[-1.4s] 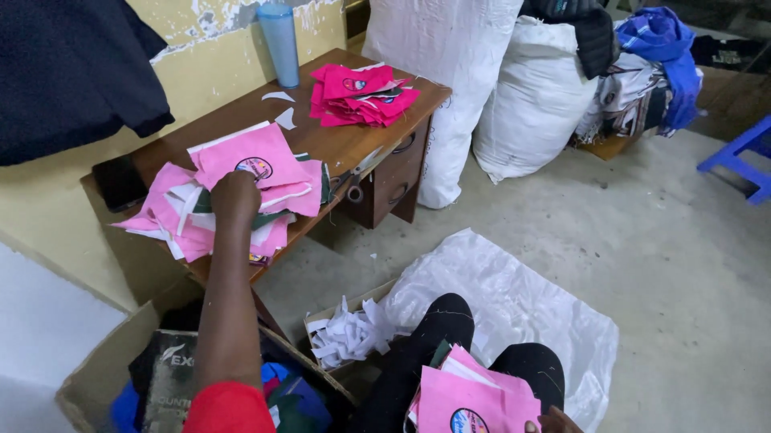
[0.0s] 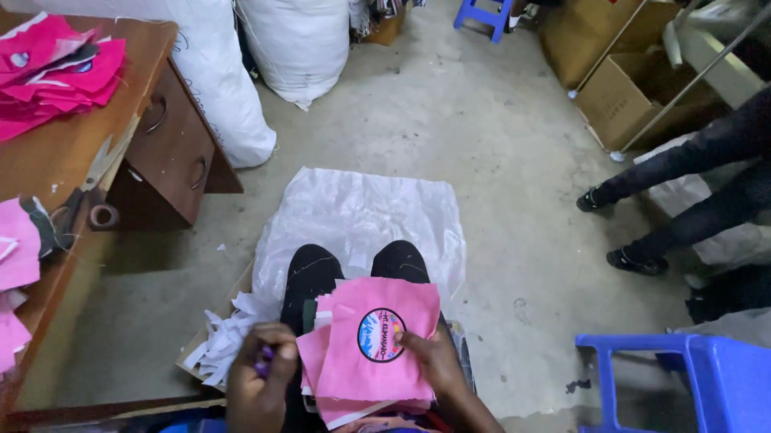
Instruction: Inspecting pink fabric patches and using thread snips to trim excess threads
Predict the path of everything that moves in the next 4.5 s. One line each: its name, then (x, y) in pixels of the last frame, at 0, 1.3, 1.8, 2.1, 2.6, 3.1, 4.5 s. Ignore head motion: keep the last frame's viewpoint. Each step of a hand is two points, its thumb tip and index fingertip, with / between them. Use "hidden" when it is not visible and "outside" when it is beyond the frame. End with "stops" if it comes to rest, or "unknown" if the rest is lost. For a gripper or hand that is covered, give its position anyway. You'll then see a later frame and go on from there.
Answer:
purple thread snips: (264, 360) (360, 363) (364, 374) (362, 372) (363, 375) (361, 365) (358, 374)
pink fabric patch with round logo: (381, 337) (388, 359) (387, 369) stops
left hand: (300, 357)/(305, 352) (363, 379)/(369, 347) (356, 386)/(374, 355) (356, 381)/(372, 360) (356, 388)/(372, 362) (359, 381)/(369, 349) (362, 387)/(373, 356)
right hand: (398, 340)/(392, 325) (406, 362)/(404, 331) (407, 367)/(402, 339) (406, 369)/(403, 334) (406, 372)/(402, 339) (405, 372)/(405, 337) (410, 375)/(402, 351)

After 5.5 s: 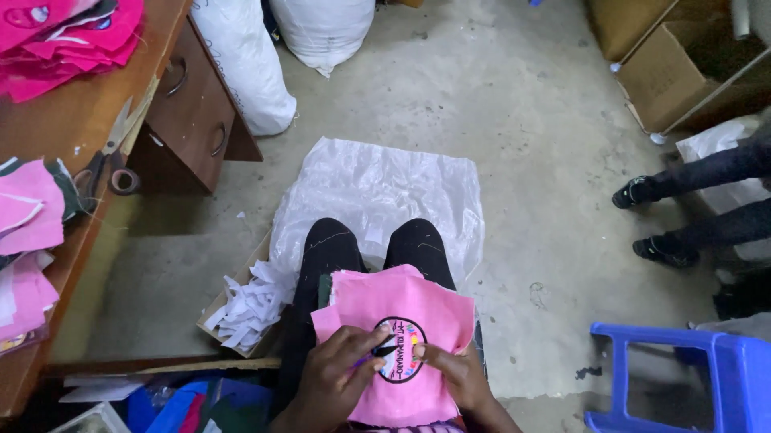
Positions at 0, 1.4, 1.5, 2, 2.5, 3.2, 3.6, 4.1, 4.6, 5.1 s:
purple thread snips: (372, 352) (360, 408) (347, 383) (351, 325) (370, 339) (371, 345) (371, 347) (372, 339) (368, 336) (373, 342)
pink fabric patch with round logo: (399, 350) (406, 321) (419, 314) (397, 335) (396, 347) stops
left hand: (378, 363)/(385, 330) (367, 405)/(374, 403) (351, 378)/(357, 376) (365, 344)/(362, 299) (369, 353)/(370, 320) (369, 359)/(373, 325) (364, 359)/(375, 324) (359, 350)/(378, 327) (364, 348)/(373, 317) (365, 351)/(376, 320)
right hand: (419, 355)/(411, 326) (427, 318)/(424, 314) (435, 303)/(442, 306) (425, 327)/(412, 309) (419, 341)/(405, 327) (423, 350)/(411, 346) (425, 352)/(411, 343) (423, 350)/(411, 337) (420, 352)/(408, 335) (420, 353)/(412, 325)

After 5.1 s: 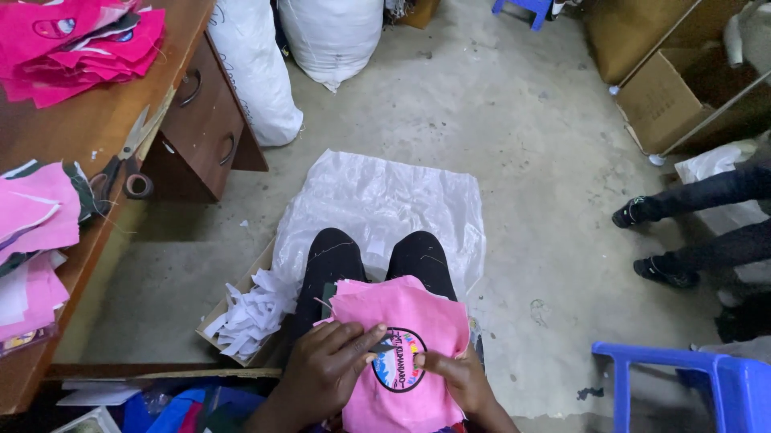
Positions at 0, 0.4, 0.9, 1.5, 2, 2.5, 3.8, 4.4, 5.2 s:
purple thread snips: (378, 348) (366, 333) (380, 341) (381, 353) (368, 335) stops
right hand: (422, 362)/(416, 333) (415, 366)/(408, 333) (415, 365)/(409, 337) (431, 367)/(424, 332) (425, 366)/(417, 338) (420, 364)/(404, 355) (430, 351)/(418, 329) (430, 352)/(421, 325) (426, 354)/(414, 334)

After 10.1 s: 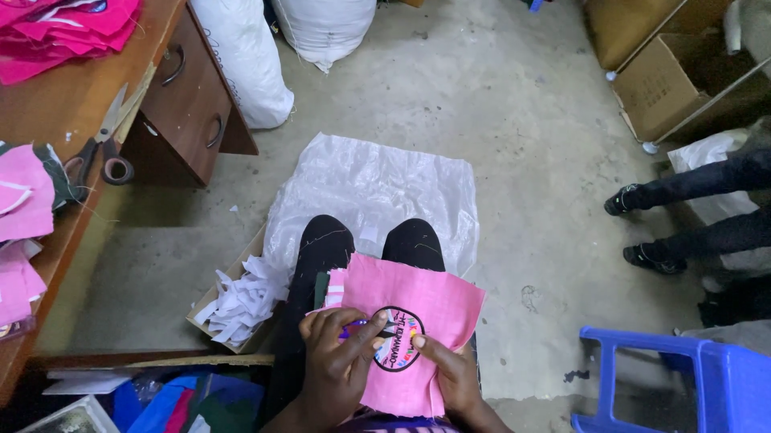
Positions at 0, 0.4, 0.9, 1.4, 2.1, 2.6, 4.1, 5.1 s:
purple thread snips: (360, 328) (361, 328) (363, 325) (361, 325) (362, 324) (360, 325) (375, 342) (376, 342)
pink fabric patch with round logo: (398, 338) (398, 337) (397, 335) (396, 334) (396, 333) (393, 336) (409, 303) (407, 310)
left hand: (378, 344)/(387, 315) (377, 344)/(387, 313) (381, 341)/(388, 312) (376, 342)/(385, 313) (380, 339)/(382, 313) (378, 339)/(383, 316) (386, 354)/(380, 326) (383, 351)/(378, 328)
right hand: (419, 344)/(416, 317) (420, 342)/(413, 320) (417, 343)/(413, 316) (417, 341)/(414, 315) (415, 339)/(414, 311) (411, 342)/(408, 315) (439, 310)/(422, 294) (430, 316)/(417, 301)

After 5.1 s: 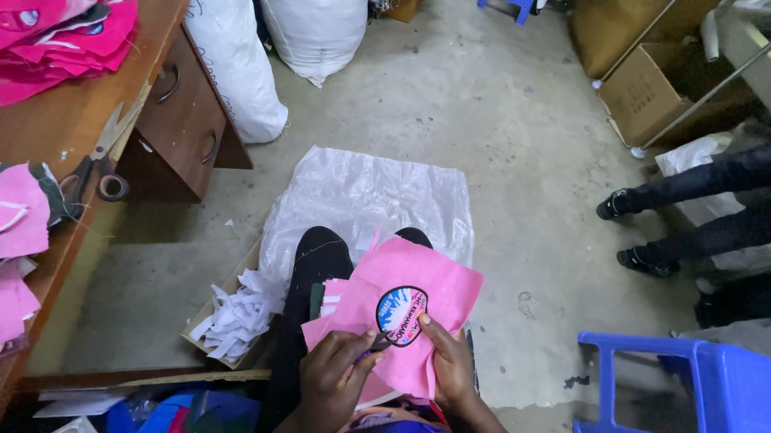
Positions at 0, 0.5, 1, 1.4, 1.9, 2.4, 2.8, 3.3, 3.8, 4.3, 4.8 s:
pink fabric patch with round logo: (402, 315) (399, 321) (399, 320) (392, 327) (397, 322) (391, 329) (393, 331) stops
right hand: (425, 321)/(412, 307) (421, 324)/(413, 303) (422, 324)/(412, 302) (413, 328)/(404, 317) (414, 325)/(403, 321) (417, 323)/(404, 326) (412, 325)/(403, 325) (413, 327)/(406, 326) (412, 328)/(404, 329) stops

